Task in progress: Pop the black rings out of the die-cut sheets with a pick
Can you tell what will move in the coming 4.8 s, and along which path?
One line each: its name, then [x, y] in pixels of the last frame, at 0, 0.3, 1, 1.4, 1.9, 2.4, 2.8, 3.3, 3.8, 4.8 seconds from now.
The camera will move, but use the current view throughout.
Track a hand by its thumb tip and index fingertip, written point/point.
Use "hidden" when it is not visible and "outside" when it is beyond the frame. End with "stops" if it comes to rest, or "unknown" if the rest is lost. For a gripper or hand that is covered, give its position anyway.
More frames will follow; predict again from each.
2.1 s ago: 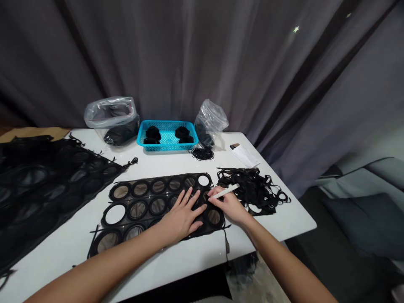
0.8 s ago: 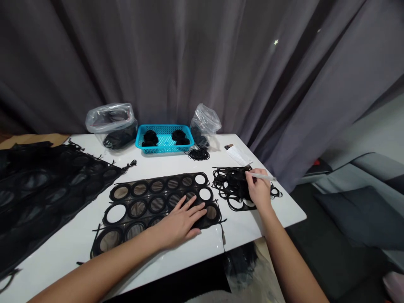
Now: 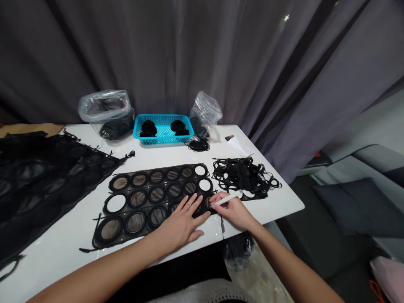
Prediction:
white pick tool: [227, 199] [226, 200] [211, 202] [209, 205] [228, 178] [200, 183] [200, 184] [194, 196] [201, 163] [196, 167]
left hand: [203, 232]/[211, 213] [202, 232]/[210, 213] [185, 241]/[196, 219] [185, 240]/[197, 220] [186, 243]/[197, 219] [182, 217]/[190, 198] [182, 218]/[190, 199] [182, 217]/[190, 199] [183, 197]/[185, 182] [182, 196]/[186, 182]
right hand: [213, 204]/[215, 207] [212, 206]/[214, 210] [198, 207]/[198, 211] [197, 210]/[201, 214] [213, 179]/[210, 182] [190, 190]/[193, 193] [190, 190]/[195, 193] [189, 194]/[187, 196] [191, 167]/[192, 170] [186, 173]/[189, 176]

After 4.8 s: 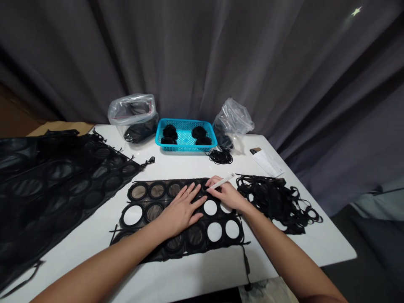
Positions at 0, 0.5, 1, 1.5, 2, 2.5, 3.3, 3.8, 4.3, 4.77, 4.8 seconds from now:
white pick tool: [220, 183] [221, 183] [234, 173] [204, 182] [203, 184] [198, 200] [207, 207] [205, 213] [222, 214] [213, 236] [213, 236]
black mesh disc: [206, 188] [206, 188] [217, 177] hidden hidden hidden hidden hidden hidden hidden hidden
left hand: [201, 214]/[207, 198] [200, 214]/[207, 198] [200, 214]/[207, 198] [184, 220]/[190, 201] [185, 220]/[191, 201] [185, 220]/[191, 201] [182, 242]/[193, 224] [181, 242]/[193, 225] [183, 272]/[194, 246] [181, 280]/[195, 255] [181, 280]/[195, 256]
right hand: [208, 189]/[211, 193] [208, 189]/[210, 192] [222, 173]/[219, 177] [191, 190]/[190, 192] [190, 192]/[191, 194] [189, 195]/[186, 198] [193, 214]/[194, 219] [191, 218]/[189, 222] [208, 213]/[204, 215] [197, 245]/[199, 251] [197, 245]/[198, 251]

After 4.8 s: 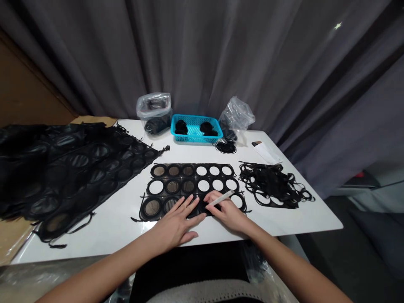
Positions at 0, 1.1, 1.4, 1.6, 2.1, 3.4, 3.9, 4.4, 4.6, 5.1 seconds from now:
white pick tool: [220, 199] [239, 177] [203, 195] [201, 200] [201, 200] [197, 179] [278, 161] [211, 173] [199, 179] [195, 199]
left hand: [195, 233]/[206, 215] [194, 233]/[206, 216] [180, 237]/[190, 216] [179, 239]/[190, 218] [179, 238]/[190, 219] [179, 213]/[188, 196] [179, 212]/[187, 196] stops
right hand: [208, 205]/[209, 209] [220, 179]/[217, 182] [192, 200]/[190, 204] [190, 207]/[190, 210] [189, 211]/[190, 215] [188, 188]/[190, 192] [252, 159]/[252, 166] [198, 179]/[199, 183] [188, 188]/[190, 192] [189, 187]/[189, 192]

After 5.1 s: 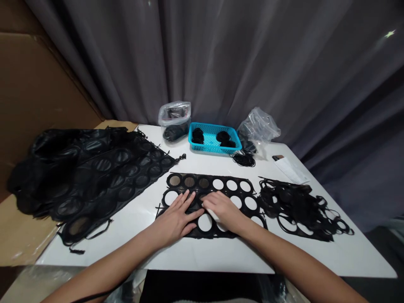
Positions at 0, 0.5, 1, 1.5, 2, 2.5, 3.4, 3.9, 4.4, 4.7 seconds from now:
white pick tool: [213, 215] [215, 176] [214, 179] [210, 166] [198, 175] [212, 154] [181, 176] [205, 153] [198, 193] [197, 194]
black mesh disc: [204, 183] [204, 183] [203, 182] [198, 173] hidden hidden hidden hidden hidden hidden
black mesh disc: [189, 182] [189, 182] [189, 182] [189, 182] [187, 182] [203, 159] hidden hidden hidden hidden
black mesh disc: [175, 180] [175, 180] [175, 180] [175, 180] [175, 180] [175, 180] [172, 181] [193, 160] hidden hidden
left hand: [193, 224]/[205, 210] [200, 207]/[204, 191] [197, 208]/[204, 192] [189, 208]/[191, 188] [184, 210]/[188, 191] [183, 212]/[185, 191] [169, 206]/[173, 191] [168, 203]/[170, 190] [175, 225]/[185, 211] [175, 225]/[185, 211]
right hand: [207, 201]/[206, 205] [204, 182]/[204, 186] [202, 186]/[203, 190] [201, 169]/[202, 173] [188, 183]/[191, 186] [201, 157]/[201, 162] [172, 184]/[175, 187] [192, 158]/[192, 163] [187, 202]/[186, 204] [186, 203]/[188, 208]

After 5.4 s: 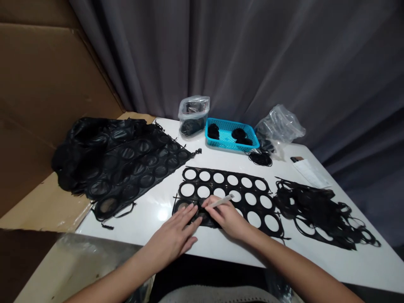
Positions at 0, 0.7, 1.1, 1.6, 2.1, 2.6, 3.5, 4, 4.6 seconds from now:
white pick tool: [219, 203] [216, 207] [216, 208] [234, 176] [196, 205] [196, 205] [230, 174] [255, 177] [280, 181]
black mesh disc: [202, 214] [202, 214] [200, 215] [222, 180] hidden hidden hidden hidden hidden
black mesh disc: [182, 207] [182, 207] [182, 207] [182, 207] [182, 207] [180, 213] [210, 184] hidden hidden
left hand: [195, 235]/[203, 219] [191, 242]/[203, 225] [191, 242]/[204, 225] [191, 244]/[203, 227] [177, 242]/[182, 227] [178, 239]/[183, 224] [176, 236]/[184, 225] [199, 207]/[201, 206] [252, 194]/[259, 184]
right hand: [207, 207]/[205, 211] [204, 216]/[207, 220] [204, 217]/[207, 221] [218, 179]/[214, 182] [185, 216]/[185, 219] [184, 217]/[186, 221] [206, 177]/[211, 186] unknown

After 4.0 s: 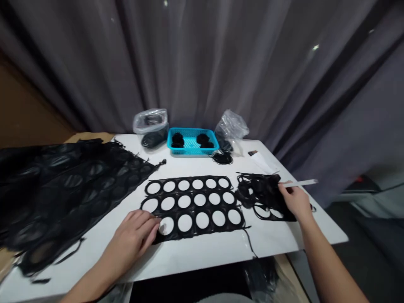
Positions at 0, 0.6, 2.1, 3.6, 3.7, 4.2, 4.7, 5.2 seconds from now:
white pick tool: [214, 181] [238, 179] [226, 184] [219, 169] [213, 177] [211, 184] [222, 154] [198, 183]
thin black ring: hidden [225, 178] [213, 182] [207, 172] hidden hidden hidden hidden
thin black ring: hidden hidden hidden [198, 184] [199, 183] [199, 185] [216, 157] hidden
left hand: [157, 226]/[162, 224] [218, 197]/[223, 186] [211, 205]/[213, 190] [202, 211]/[200, 192] [202, 212]/[200, 193] [202, 212]/[201, 193] [201, 212]/[200, 192] [186, 213]/[185, 195]

